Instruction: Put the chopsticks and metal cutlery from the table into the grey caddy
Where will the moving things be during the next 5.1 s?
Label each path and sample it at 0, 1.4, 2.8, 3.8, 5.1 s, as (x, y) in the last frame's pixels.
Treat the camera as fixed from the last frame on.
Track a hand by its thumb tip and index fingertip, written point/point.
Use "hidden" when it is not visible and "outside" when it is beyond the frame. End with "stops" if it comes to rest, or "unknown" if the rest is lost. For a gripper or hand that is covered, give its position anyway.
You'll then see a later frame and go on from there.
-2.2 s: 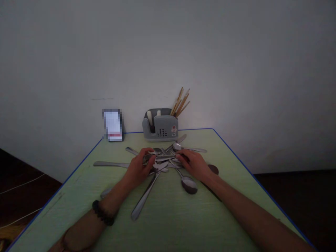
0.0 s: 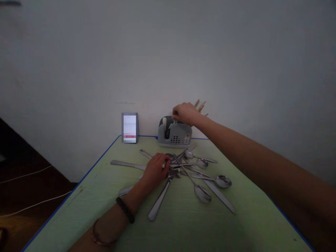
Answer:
left hand: (169, 160)/(171, 162) (172, 167)/(172, 162) (173, 168)/(173, 168) (173, 164)/(172, 167) (183, 185)/(185, 169)
right hand: (173, 117)/(174, 115) (196, 169)/(194, 157) (200, 164)/(197, 163) (196, 166)/(192, 165) (194, 159)/(192, 161)

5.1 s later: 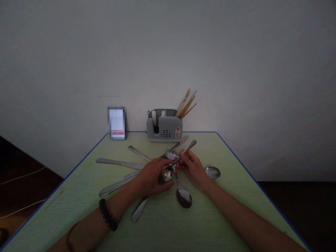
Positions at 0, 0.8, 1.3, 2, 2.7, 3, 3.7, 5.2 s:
metal spoon: (178, 159) (173, 159) (171, 159) (173, 158) (164, 116) (156, 102) (156, 119) (157, 120)
left hand: (170, 180)/(173, 164) (163, 164)/(165, 161) (158, 158)/(160, 168) (156, 156)/(157, 161) (158, 156)/(160, 153) (156, 158)/(160, 155) (157, 159)/(161, 159) (162, 163)/(161, 162)
right hand: (180, 153)/(180, 154) (183, 151)/(175, 156) (182, 152)/(174, 155) (184, 151)/(181, 155) (176, 105)/(173, 112) (155, 91)/(157, 99) (154, 110)/(155, 107) (181, 166)/(181, 156)

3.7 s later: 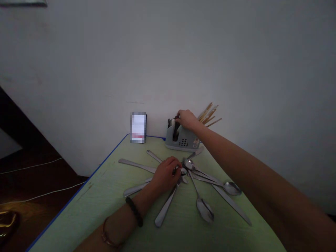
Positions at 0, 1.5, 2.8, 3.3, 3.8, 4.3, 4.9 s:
small metal spoon: hidden hidden hidden (195, 175) (192, 169) (191, 166) (193, 169)
long metal spoon: (215, 183) (215, 183) (213, 186) (214, 188) (214, 193) stops
left hand: (178, 168)/(182, 169) (182, 172)/(182, 171) (180, 173)/(184, 170) (185, 178)/(189, 171) (180, 164)/(184, 163) (179, 161)/(180, 159) (184, 173)/(184, 164)
right hand: (177, 120)/(177, 117) (201, 178)/(199, 168) (204, 166)/(205, 178) (198, 178)/(199, 178) (197, 174)/(198, 176) (203, 171)/(198, 170) (203, 170)/(200, 167)

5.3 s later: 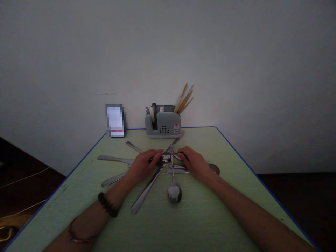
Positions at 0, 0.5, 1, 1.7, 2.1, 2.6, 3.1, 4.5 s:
small metal spoon: (171, 154) (173, 140) (151, 103) (146, 111) hidden hidden hidden hidden
long metal spoon: (173, 174) (173, 174) (173, 174) (173, 174) (173, 174) (173, 180) (165, 169) (168, 165)
long metal spoon: (191, 171) (191, 171) (191, 171) (191, 171) (191, 171) (188, 176) (194, 168) (198, 167)
metal table knife: (149, 185) (149, 185) (149, 185) (149, 185) (149, 185) (145, 188) (143, 182) (141, 175)
metal table knife: (121, 176) (121, 176) (121, 176) (121, 176) (121, 176) (121, 176) (116, 175) (117, 167)
metal table knife: (170, 146) (170, 146) (170, 146) (170, 146) (170, 146) (177, 149) (176, 150) hidden
metal spoon: (136, 148) (136, 148) (136, 148) (136, 148) (136, 148) (136, 148) (135, 147) (141, 159)
left hand: (160, 154)/(164, 152) (157, 150)/(158, 143) (155, 152)/(158, 147) (157, 154)/(160, 155) (161, 158)/(162, 156) (165, 167)/(171, 156) (158, 161)/(159, 154) (152, 159)/(152, 159)
right hand: (178, 154)/(177, 155) (185, 133)/(184, 136) (149, 96)/(150, 98) (145, 110)/(143, 105) (176, 160)/(173, 148) (174, 171)/(173, 150) (177, 159)/(180, 154) (179, 159)/(181, 155)

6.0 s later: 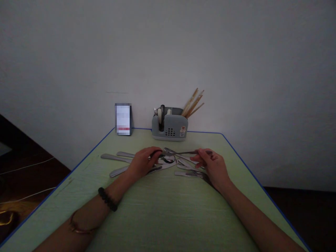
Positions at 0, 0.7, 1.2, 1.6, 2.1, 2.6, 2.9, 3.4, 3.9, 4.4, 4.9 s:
metal fork: (186, 153) (185, 122) (166, 107) (160, 117) (155, 110) stops
long metal spoon: (198, 175) (198, 175) (198, 175) (198, 175) (198, 175) (198, 175) (207, 174) (208, 171) (201, 168) (200, 166) (200, 163)
metal table knife: (152, 169) (152, 169) (152, 169) (152, 169) (152, 169) (152, 169) (152, 169) (157, 169) (154, 170) (145, 169) (149, 174)
metal table knife: (205, 178) (205, 178) (205, 178) (205, 178) (205, 178) (213, 181) (218, 183) (225, 186) (206, 185) (209, 187) hidden
metal spoon: (144, 157) (135, 155) (135, 155) (135, 155) (135, 155) (135, 155) (135, 155) (147, 158) (158, 152) (158, 151) (161, 152)
left hand: (159, 152)/(162, 152) (156, 150)/(158, 151) (155, 151)/(158, 149) (156, 151)/(159, 151) (156, 152)/(159, 152) (160, 156)/(162, 155) (161, 158)/(162, 156) (162, 158)/(162, 159) (156, 154)/(163, 152) (164, 165)/(169, 155) (169, 180)/(174, 156)
right hand: (198, 149)/(195, 153) (195, 123)/(194, 121) (165, 96)/(167, 102) (156, 104)/(159, 108) (165, 108)/(161, 103) (177, 166)/(177, 154) (178, 174)/(178, 157) (182, 166)/(180, 156) (190, 163)/(183, 160) (192, 159)/(185, 157) (186, 174)/(181, 163)

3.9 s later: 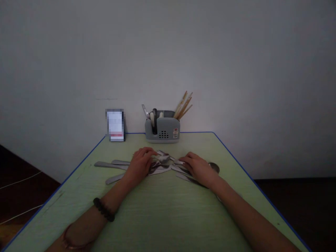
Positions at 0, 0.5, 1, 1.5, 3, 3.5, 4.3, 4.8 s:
long metal spoon: (194, 167) (193, 164) (192, 162) (203, 159) (201, 162) (195, 162) hidden hidden
metal table knife: (150, 174) (141, 174) (145, 178) (145, 177) (145, 174) stops
metal spoon: (152, 155) (152, 154) (156, 155) (156, 155) (156, 155) (156, 155) (158, 159) (158, 160)
left hand: (150, 157)/(158, 155) (160, 168)/(164, 157) (165, 182)/(168, 158) (166, 183)/(170, 165) (164, 171)/(166, 166) (161, 168)/(162, 158) (163, 169)/(166, 161) (163, 167)/(165, 152)
right hand: (184, 163)/(178, 161) (186, 159)/(178, 157) (181, 174)/(176, 164) (193, 160)/(189, 154) (185, 172)/(185, 164) (183, 166)/(180, 165) (192, 148)/(189, 147) (186, 150)/(185, 151)

